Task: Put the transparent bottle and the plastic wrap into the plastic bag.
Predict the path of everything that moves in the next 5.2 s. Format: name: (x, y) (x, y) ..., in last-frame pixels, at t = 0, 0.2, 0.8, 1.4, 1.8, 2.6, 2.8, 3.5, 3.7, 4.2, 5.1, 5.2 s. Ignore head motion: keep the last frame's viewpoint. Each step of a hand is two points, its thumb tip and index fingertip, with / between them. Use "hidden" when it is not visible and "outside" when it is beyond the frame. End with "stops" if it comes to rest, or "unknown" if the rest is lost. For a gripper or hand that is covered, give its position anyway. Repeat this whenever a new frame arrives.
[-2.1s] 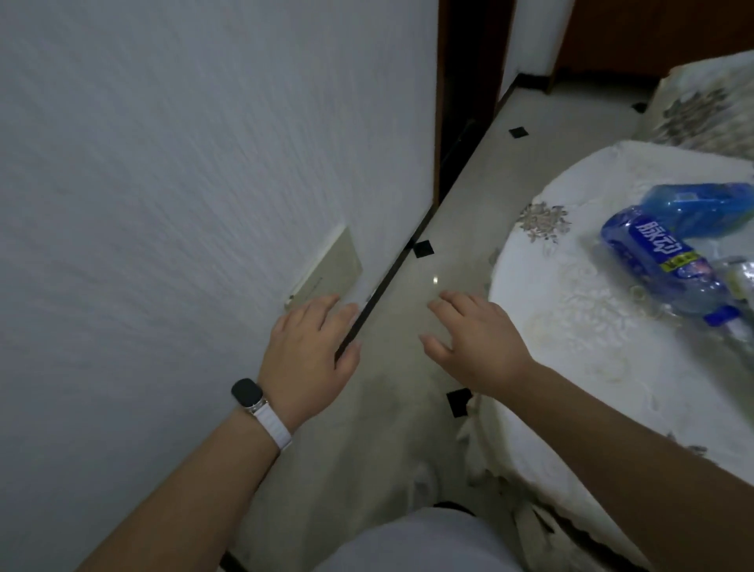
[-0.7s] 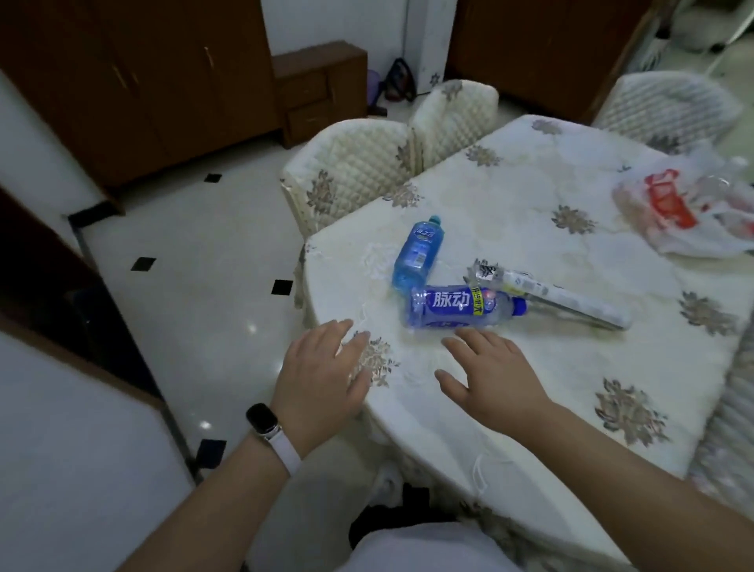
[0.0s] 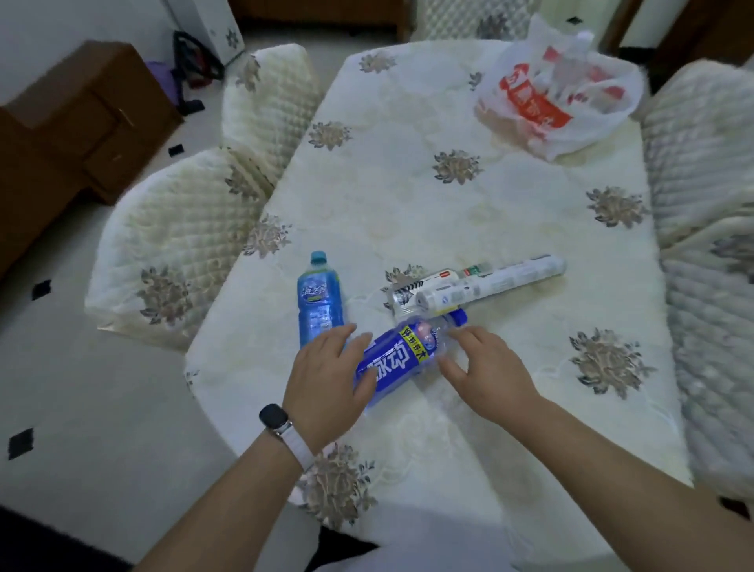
transparent bottle with green neck label: (429, 287) (429, 287) (445, 282) (445, 277) (493, 309) outside outside outside outside outside outside outside
white roll of plastic wrap: (492, 283) (492, 283) (483, 273) (519, 309) (599, 378) outside hidden outside outside outside outside outside
left hand: (372, 368)/(361, 343) (389, 326)/(383, 304) (431, 307)/(436, 279) (439, 298)/(431, 283) (486, 342)/(476, 316) outside outside outside outside outside outside outside
right hand: (440, 355)/(449, 337) (438, 347)/(454, 337) (472, 275)/(476, 293) (501, 323)/(521, 331) (569, 394)/(591, 389) outside outside outside outside outside outside outside

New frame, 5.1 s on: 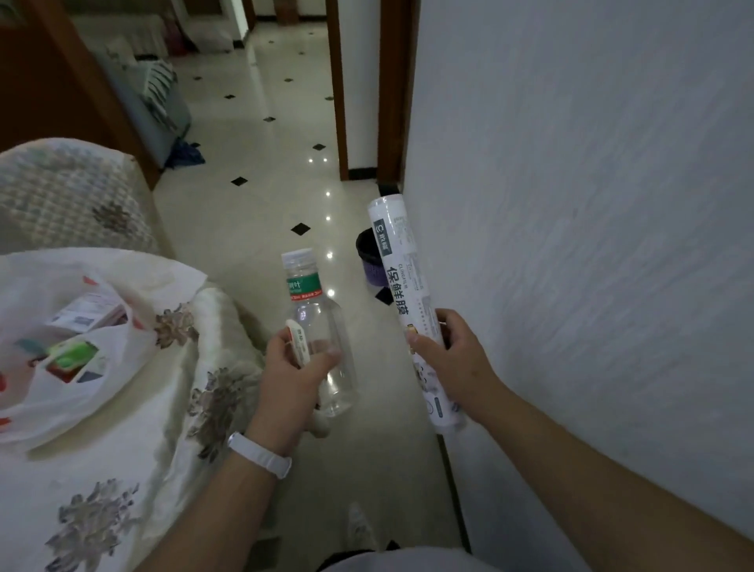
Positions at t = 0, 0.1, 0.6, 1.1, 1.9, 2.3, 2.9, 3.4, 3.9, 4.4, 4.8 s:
transparent bottle with green neck label: (318, 335) (302, 303) (259, 239) (206, 178) (30, 267) (2, 295) (49, 324) (59, 336) stops
white roll of plastic wrap: (413, 313) (397, 283) (330, 222) (259, 174) (150, 204) (106, 235) (19, 272) (38, 265) (91, 279) (46, 333) (18, 368)
white plastic bag with red print: (68, 351) (68, 351) (68, 351) (68, 351) (68, 351) (68, 351) (68, 351) (65, 331) (61, 336) (56, 352) (60, 361)
left hand: (337, 353)/(314, 330) (319, 316)/(297, 298) (272, 247)/(255, 235) (225, 179)/(196, 185) (50, 256)/(13, 274) (37, 282)/outside (52, 328)/(21, 333) outside outside (42, 314)/(43, 323) (74, 347)/(89, 341)
right hand: (408, 332)/(417, 317) (388, 299)/(398, 285) (324, 227)/(330, 217) (265, 170)/(265, 164) (148, 199)/(143, 193) (103, 227)/(97, 223) (19, 244)/(12, 245) (26, 235)/(19, 238) (69, 254)/(70, 260) (2, 302)/(10, 307) outside

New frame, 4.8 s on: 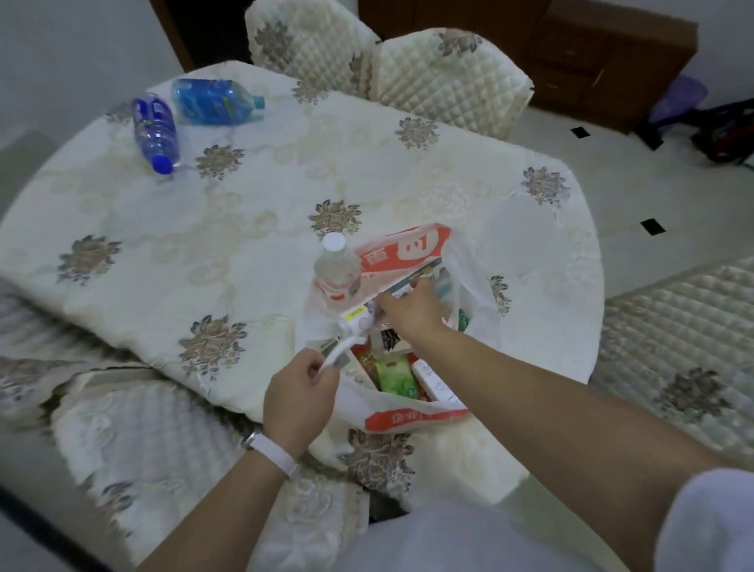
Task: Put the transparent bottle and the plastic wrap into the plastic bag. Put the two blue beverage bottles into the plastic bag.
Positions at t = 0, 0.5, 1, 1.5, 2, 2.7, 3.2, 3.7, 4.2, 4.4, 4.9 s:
white roll of plastic wrap: (389, 301) (383, 298) (376, 310) (376, 310) (376, 310) (376, 310) (376, 310) hidden hidden hidden hidden
left hand: (326, 366)/(321, 384) (330, 359)/(310, 349) (319, 390)/(307, 405) (334, 340)/(347, 349) (349, 356)/(357, 353) (306, 511)/(292, 456) outside outside outside outside outside
right hand: (380, 291)/(404, 285) (400, 320)/(404, 301) (461, 349)/(461, 328) (502, 350)/(484, 322) (529, 300)/(535, 298) (444, 427)/(444, 399) outside outside outside outside outside

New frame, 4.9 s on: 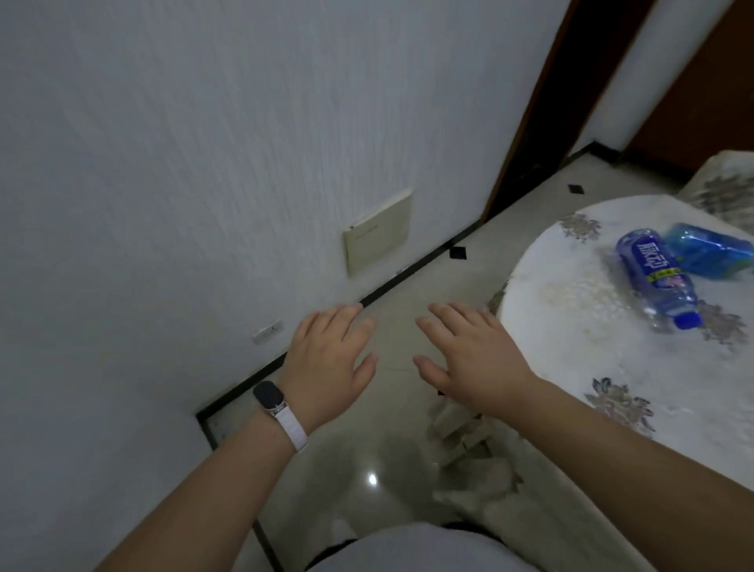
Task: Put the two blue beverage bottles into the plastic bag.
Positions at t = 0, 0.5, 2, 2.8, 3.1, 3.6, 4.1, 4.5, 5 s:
light blue beverage bottle with teal cap: (710, 252) (710, 252) (710, 252) (714, 254) (715, 272) (716, 278) (702, 253) (631, 235) (486, 243)
dark blue beverage bottle with blue cap: (656, 277) (656, 277) (656, 277) (661, 273) (666, 277) (660, 283) (643, 245) (545, 222) (412, 211)
left hand: (369, 354)/(364, 323) (381, 245)/(383, 225) (619, 161)/(633, 167) (710, 233)/(723, 238) (711, 235)/(738, 260) (707, 243)/(739, 257) (689, 214)/(730, 230) (610, 196)/(661, 202) (483, 206)/(508, 215)
right hand: (419, 358)/(426, 326) (428, 256)/(440, 245) (618, 192)/(634, 213) (662, 248)/(653, 274) (690, 255)/(670, 278) (691, 264)/(660, 283) (668, 224)/(648, 239) (574, 194)/(545, 215) (438, 192)/(402, 203)

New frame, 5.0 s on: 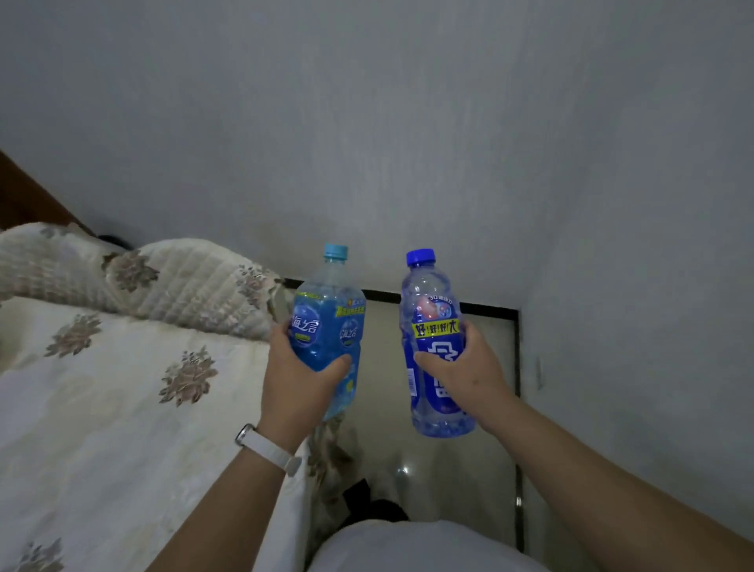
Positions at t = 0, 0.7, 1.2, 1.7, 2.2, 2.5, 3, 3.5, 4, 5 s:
light blue beverage bottle with teal cap: (326, 330) (343, 166) (295, 136) (243, 107) (165, 122) (89, 120) (1, 153) outside outside outside
dark blue beverage bottle with blue cap: (434, 346) (413, 183) (356, 141) (292, 106) (215, 119) (148, 118) (58, 142) outside outside outside
left hand: (347, 358)/(306, 320) (358, 203)/(332, 179) (310, 170)/(283, 153) (259, 136)/(228, 125) (187, 148)/(156, 142) (118, 144)/(82, 138) (38, 174)/outside outside outside outside
right hand: (413, 355)/(443, 326) (399, 196)/(421, 181) (345, 151)/(359, 141) (287, 115)/(293, 104) (209, 126)/(215, 118) (143, 125)/(150, 115) (56, 148)/(54, 139) outside outside outside

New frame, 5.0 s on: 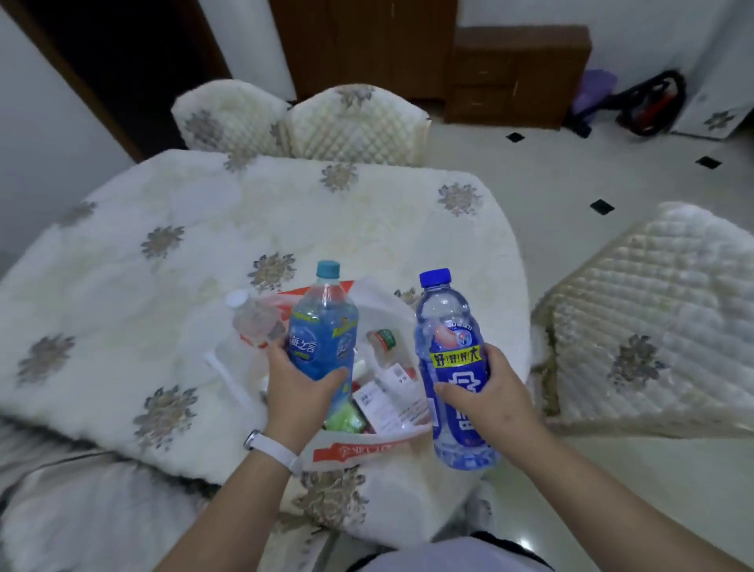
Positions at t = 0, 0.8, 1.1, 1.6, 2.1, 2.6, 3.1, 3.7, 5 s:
light blue beverage bottle with teal cap: (323, 336) (290, 372) (266, 379) (256, 399) (266, 394) (266, 394) (266, 394) (266, 394) hidden
dark blue beverage bottle with blue cap: (454, 372) (365, 353) (338, 363) (336, 363) (371, 373) stops
white plastic bag with red print: (342, 377) (342, 377) (342, 377) (342, 377) (337, 380) (345, 379) (331, 383) (302, 355) (337, 383)
left hand: (344, 372)/(303, 337) (306, 411)/(264, 369) (290, 424)/(256, 381) (255, 430)/(239, 403) (237, 436)/(243, 453) (258, 398)/(253, 434) (246, 367)/(253, 394) (142, 298)/(159, 312) (293, 406)/(281, 393)
right hand: (435, 385)/(460, 353) (351, 375)/(372, 334) (323, 378)/(350, 345) (313, 372)/(337, 351) (387, 382)/(395, 360) (417, 378)/(424, 388) (345, 288)/(332, 286) (382, 233)/(367, 230) (410, 364)/(426, 380)

